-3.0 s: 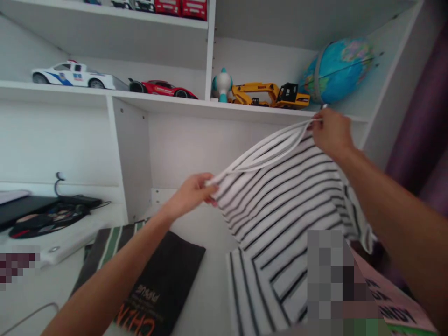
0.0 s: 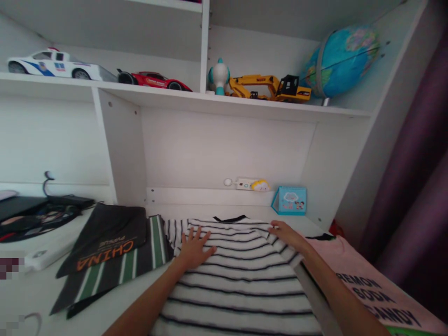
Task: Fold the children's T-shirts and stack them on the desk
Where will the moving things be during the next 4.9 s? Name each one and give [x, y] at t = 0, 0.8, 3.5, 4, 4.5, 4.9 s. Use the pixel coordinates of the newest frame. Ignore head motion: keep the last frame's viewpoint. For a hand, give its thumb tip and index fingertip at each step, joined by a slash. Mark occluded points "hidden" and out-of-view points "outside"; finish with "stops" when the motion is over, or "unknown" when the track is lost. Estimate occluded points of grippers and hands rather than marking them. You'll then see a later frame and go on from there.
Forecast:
white T-shirt with black stripes: [234, 275] [226, 272] [248, 273] [249, 273] [245, 271] [243, 270]
left hand: [216, 248]/[211, 231] [212, 232]/[207, 221] [227, 206]/[226, 207] [225, 220]/[224, 215] [228, 236]/[224, 223] [229, 240]/[228, 229]
right hand: [271, 228]/[270, 229] [242, 240]/[242, 229] unknown

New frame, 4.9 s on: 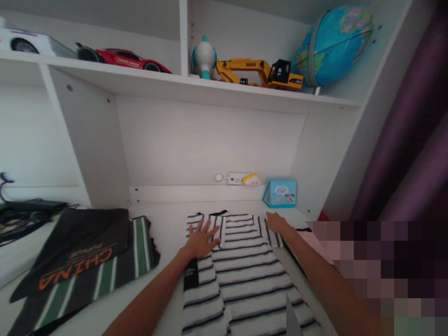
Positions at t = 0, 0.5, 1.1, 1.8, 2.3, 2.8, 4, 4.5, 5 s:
white T-shirt with black stripes: [234, 268] [237, 264] [226, 273] [221, 274] [221, 270] [220, 257] [219, 277] [226, 286] [230, 309]
right hand: [265, 221]/[266, 217] [262, 207]/[263, 208] [225, 220]/[227, 222] unknown

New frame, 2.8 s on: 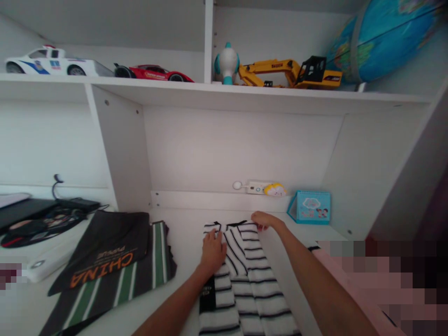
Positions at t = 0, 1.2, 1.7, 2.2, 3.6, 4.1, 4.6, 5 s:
white T-shirt with black stripes: [239, 274] [240, 301] [250, 318] outside [263, 239] [254, 300] [254, 302] [257, 298]
left hand: [224, 243]/[222, 233] [238, 245]/[231, 227] outside outside/[205, 335] [213, 235]/[223, 220] outside [227, 270]/[232, 256] [237, 270]/[231, 244]
right hand: [249, 223]/[250, 223] outside unknown

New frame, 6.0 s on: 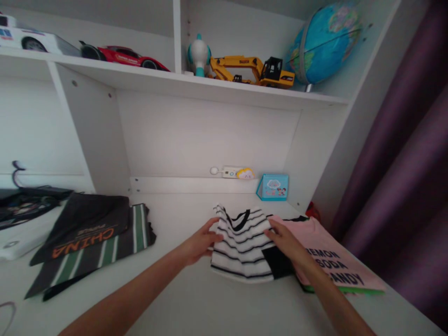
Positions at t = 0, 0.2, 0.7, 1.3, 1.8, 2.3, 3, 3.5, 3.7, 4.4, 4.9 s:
white T-shirt with black stripes: [245, 245] [295, 227] [313, 249] [304, 249] stops
dark T-shirt with CHINA print: [85, 225] [85, 225] [85, 225] [85, 225] [82, 224] [90, 198] [196, 244] [209, 236] [200, 229] [210, 144] [196, 267]
left hand: [224, 239]/[223, 221] [274, 228]/[263, 206] [301, 257]/[283, 232] [255, 257]/[258, 246] [119, 217]/[111, 222] [135, 190]/[136, 194] [182, 260]/[191, 251] [168, 229]/[181, 224] [119, 195]/[137, 182] [136, 137]/[145, 123] [158, 301]/[181, 273]
right hand: [265, 230]/[259, 227] [314, 217]/[310, 214] [336, 240]/[333, 238] unknown

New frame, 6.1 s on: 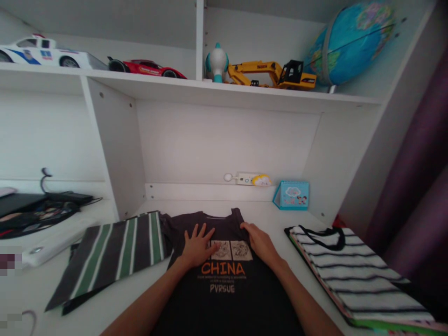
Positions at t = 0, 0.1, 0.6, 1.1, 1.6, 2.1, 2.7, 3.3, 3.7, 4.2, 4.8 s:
dark T-shirt with CHINA print: [223, 277] [222, 278] [222, 278] [222, 275] [222, 275] [222, 275] [222, 275] [222, 275] [222, 275] [222, 275] [231, 266]
gray T-shirt with green stripes: [117, 251] [117, 251] [117, 251] [117, 251] [117, 251] [117, 251] [117, 251] [102, 256] [99, 258] [93, 262] [93, 262]
right hand: [251, 233]/[242, 230] [250, 233]/[240, 230] [277, 228]/[279, 217] [240, 242]/[242, 229] unknown

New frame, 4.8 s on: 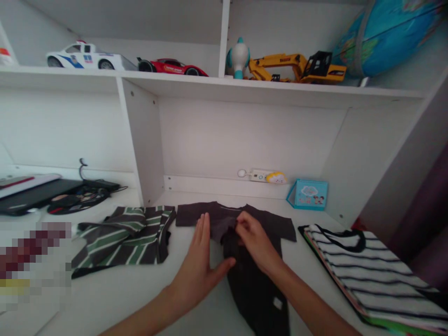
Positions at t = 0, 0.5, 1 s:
dark T-shirt with CHINA print: [246, 252] [270, 220] [246, 237]
left hand: [231, 260]/[212, 216] [212, 219]/[210, 225] [202, 139]/[201, 146]
right hand: [232, 225]/[235, 231] [405, 109]/[366, 112] [294, 147]/[295, 146]

